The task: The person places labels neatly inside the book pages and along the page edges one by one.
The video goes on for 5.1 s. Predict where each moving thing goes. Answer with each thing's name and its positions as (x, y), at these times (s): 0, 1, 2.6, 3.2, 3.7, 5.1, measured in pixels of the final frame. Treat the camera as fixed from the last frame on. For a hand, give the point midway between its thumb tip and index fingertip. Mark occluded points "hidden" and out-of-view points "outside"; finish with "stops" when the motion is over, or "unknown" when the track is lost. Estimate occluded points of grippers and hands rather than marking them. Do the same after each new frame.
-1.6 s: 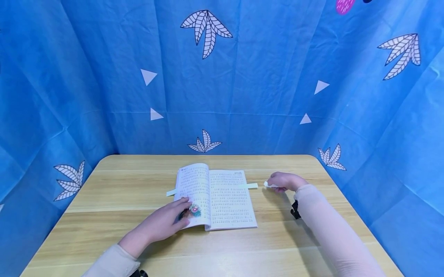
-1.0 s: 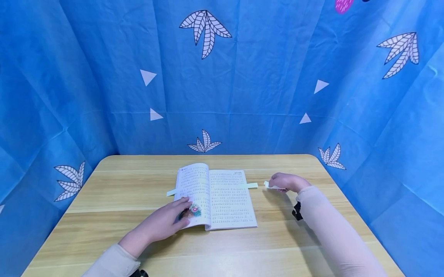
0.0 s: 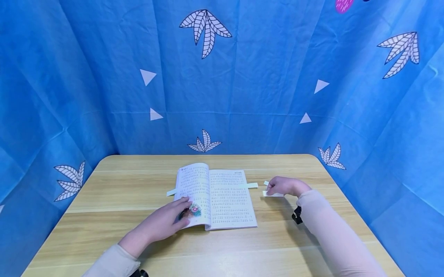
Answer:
pale green sticky label: (273, 195) (268, 196) (258, 204) (256, 205) stops
right hand: (267, 195) (262, 196) (252, 205) (250, 206) (248, 207) (247, 208)

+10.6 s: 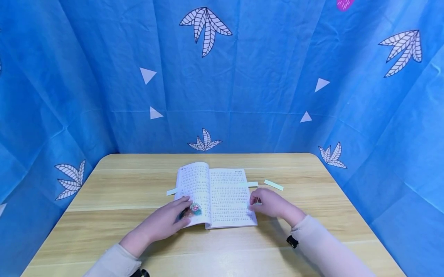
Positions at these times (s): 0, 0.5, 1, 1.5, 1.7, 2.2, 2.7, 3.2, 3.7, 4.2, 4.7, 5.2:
printed book page: (230, 197) (230, 197) (230, 197) (230, 197) (230, 197) (230, 197) (230, 197) (230, 196) (230, 196) (230, 194) (228, 191) (227, 189)
right hand: (248, 209) (245, 217) (242, 222) (240, 225) (241, 224) (241, 224) (241, 221) (242, 217) (244, 203) (243, 205) (234, 199) (222, 202)

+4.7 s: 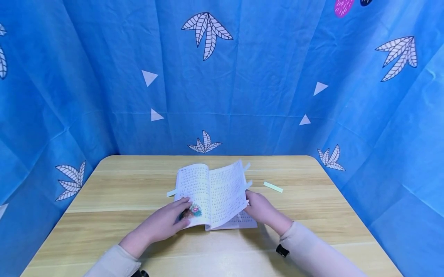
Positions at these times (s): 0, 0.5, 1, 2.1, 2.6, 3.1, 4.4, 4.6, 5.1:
printed book page: (228, 193) (226, 190) (222, 189) (218, 188) (216, 188) (213, 187) (202, 186) (201, 186) (192, 188)
right hand: (234, 201) (222, 203) (218, 206) (217, 195) (213, 196) (210, 194) (208, 197) stops

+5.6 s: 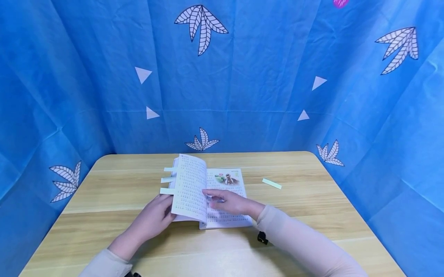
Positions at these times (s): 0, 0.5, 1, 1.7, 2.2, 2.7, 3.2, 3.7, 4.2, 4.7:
left hand: (176, 204) (167, 200) (158, 190) (166, 189) (176, 195) (180, 201) (181, 205) stops
right hand: (202, 198) (201, 199) (201, 199) (201, 200) (201, 200) (201, 200) (202, 200) (203, 202) (208, 206) (217, 201)

